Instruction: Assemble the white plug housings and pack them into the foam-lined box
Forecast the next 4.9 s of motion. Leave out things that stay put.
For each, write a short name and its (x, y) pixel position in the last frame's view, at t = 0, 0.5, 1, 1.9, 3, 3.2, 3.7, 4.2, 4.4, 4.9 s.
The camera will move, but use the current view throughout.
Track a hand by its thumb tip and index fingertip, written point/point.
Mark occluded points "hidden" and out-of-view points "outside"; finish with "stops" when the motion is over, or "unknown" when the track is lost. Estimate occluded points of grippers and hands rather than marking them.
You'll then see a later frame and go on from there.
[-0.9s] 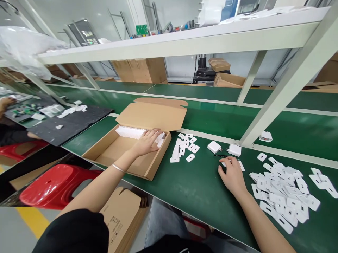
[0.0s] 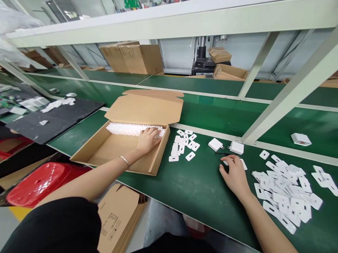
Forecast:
white plug housing: (215, 145) (215, 145) (215, 145) (215, 145) (216, 140) (209, 136) (207, 158) (212, 166) stops
left hand: (160, 136)/(160, 132) (163, 133)/(163, 118) (163, 130)/(164, 119) (157, 169)/(146, 175) (221, 144)/(213, 138) (209, 141)/(212, 128) (211, 160)/(212, 149) (212, 168)/(218, 158) (213, 168)/(218, 159) (214, 167)/(215, 160)
right hand: (222, 163)/(221, 160) (221, 165)/(220, 161) (220, 164)/(220, 161) (225, 164)/(225, 158) (228, 167)/(231, 166) (227, 166)/(230, 166) (225, 163)/(226, 161) (218, 167)/(218, 161) (219, 167)/(218, 162) (222, 165)/(222, 161)

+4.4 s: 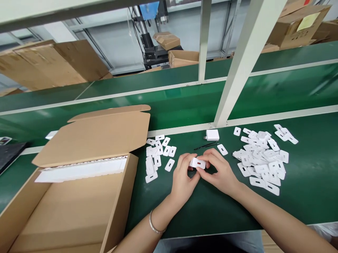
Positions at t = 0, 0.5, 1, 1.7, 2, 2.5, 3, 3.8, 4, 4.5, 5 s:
white plug housing: (194, 164) (192, 164) (184, 155) (191, 168) (191, 168) (192, 170) (191, 169) (192, 169) (192, 169) (192, 169) (184, 161)
white slotted cover plate: (199, 163) (202, 161) (206, 155) stops
black tweezers: (206, 145) (206, 145) (204, 146) (218, 149) (221, 164) (223, 169) (223, 176) (223, 173) (224, 175) (225, 176) (222, 157)
left hand: (196, 167)/(197, 156) (196, 165)/(195, 158) (185, 160)/(178, 153) (195, 167)/(192, 163) (195, 168)/(192, 164) (195, 168)/(192, 164) (195, 169)/(192, 165) (194, 168)/(192, 164) (193, 168)/(192, 164) (193, 168)/(192, 165) (190, 162)/(185, 155)
right hand: (200, 166)/(197, 161) (202, 163)/(201, 158) (213, 148)/(208, 145) (212, 151)/(210, 151) (211, 165)/(207, 164) (210, 170)/(207, 169) (209, 173)/(205, 172) (209, 172)/(206, 171) (209, 174)/(205, 172) (210, 174)/(206, 173) (211, 156)/(206, 154)

